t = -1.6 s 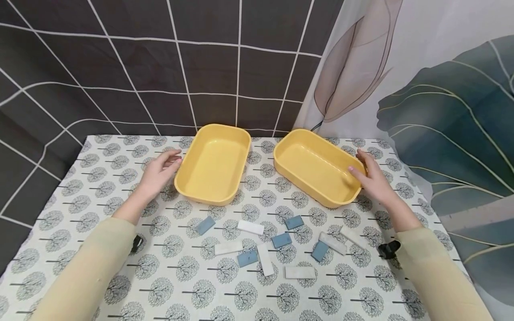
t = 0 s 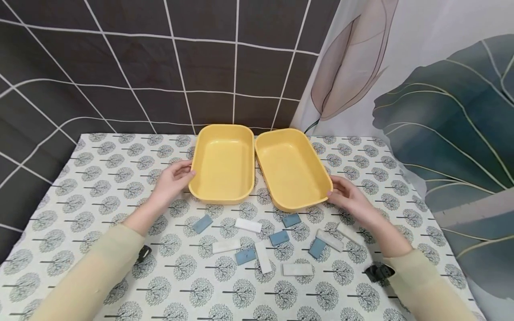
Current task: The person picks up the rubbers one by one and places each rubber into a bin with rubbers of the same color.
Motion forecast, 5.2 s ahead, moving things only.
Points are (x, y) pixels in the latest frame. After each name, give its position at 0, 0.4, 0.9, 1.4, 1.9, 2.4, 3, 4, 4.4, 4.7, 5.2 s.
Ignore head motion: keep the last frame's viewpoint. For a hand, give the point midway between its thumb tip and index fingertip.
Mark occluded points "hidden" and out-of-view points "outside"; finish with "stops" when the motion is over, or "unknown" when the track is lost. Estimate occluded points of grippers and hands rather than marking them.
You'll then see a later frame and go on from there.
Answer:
yellow plastic bin: (222, 163) (227, 163) (233, 164) (235, 165) stops
white rectangular rubber: (349, 234) (349, 234) (349, 234) (349, 234) (349, 234) (349, 234) (349, 234) (348, 232) (349, 234) (348, 230) (343, 219)
left hand: (196, 166) (200, 168) (208, 170) (211, 173) stops
right hand: (331, 187) (323, 189) (326, 190) (330, 192) (332, 193) (343, 197) (354, 220) (351, 235) (352, 234) (353, 230) (347, 220)

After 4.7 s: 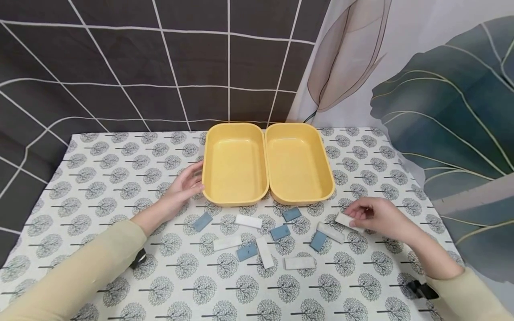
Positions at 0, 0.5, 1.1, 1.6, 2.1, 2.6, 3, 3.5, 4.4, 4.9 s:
white rectangular rubber: (349, 223) (344, 213) (312, 198) (284, 186) (262, 182) (247, 182) (238, 188) (235, 188) stops
right hand: (354, 221) (347, 212) (316, 196) (287, 184) (263, 180) (247, 180) (239, 185) (236, 186) stops

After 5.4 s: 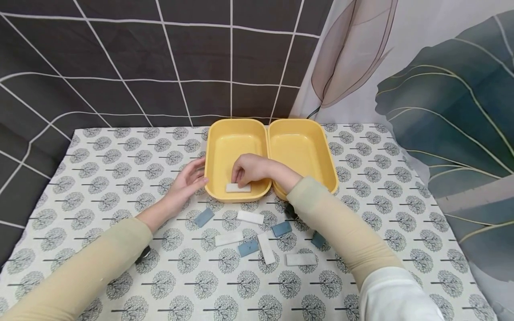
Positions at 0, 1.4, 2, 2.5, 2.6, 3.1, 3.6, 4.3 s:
right hand: (239, 186) (264, 183) (306, 200) (330, 210) (331, 213) (337, 221) (336, 226) (336, 228)

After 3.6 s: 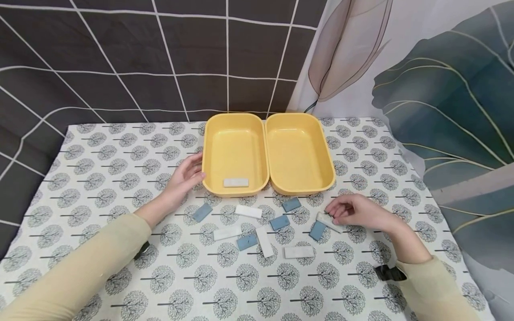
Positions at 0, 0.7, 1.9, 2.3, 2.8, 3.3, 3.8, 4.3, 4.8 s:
white rectangular rubber: (330, 222) (330, 222) (330, 221) (325, 215) (304, 201) (282, 187) (261, 176) (251, 173) (245, 170)
right hand: (334, 219) (333, 221) (333, 219) (329, 214) (307, 198) (283, 184) (262, 174) (251, 170) (244, 167)

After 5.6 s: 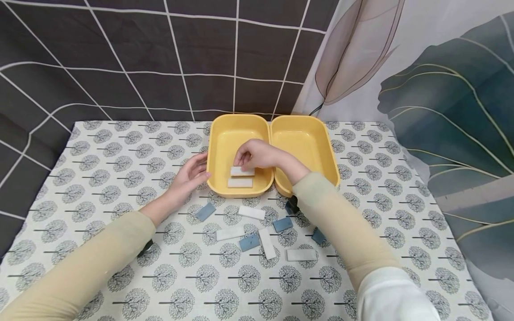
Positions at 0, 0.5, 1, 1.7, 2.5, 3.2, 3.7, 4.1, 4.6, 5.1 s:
right hand: (242, 167) (240, 168) (239, 169) (239, 169) (239, 167) (240, 159) (246, 165) (254, 177) (269, 196) (279, 217)

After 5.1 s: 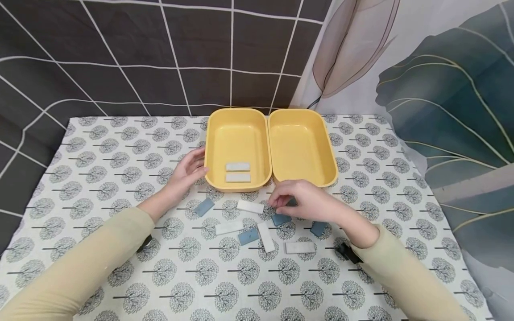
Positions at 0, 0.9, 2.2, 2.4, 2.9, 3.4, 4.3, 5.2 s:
white rectangular rubber: (300, 247) (300, 247) (298, 248) (297, 248) (296, 248) (288, 238) (266, 206) (249, 172)
right hand: (278, 211) (293, 239) (297, 250) (297, 251) (296, 251) (288, 241) (264, 207) (247, 172)

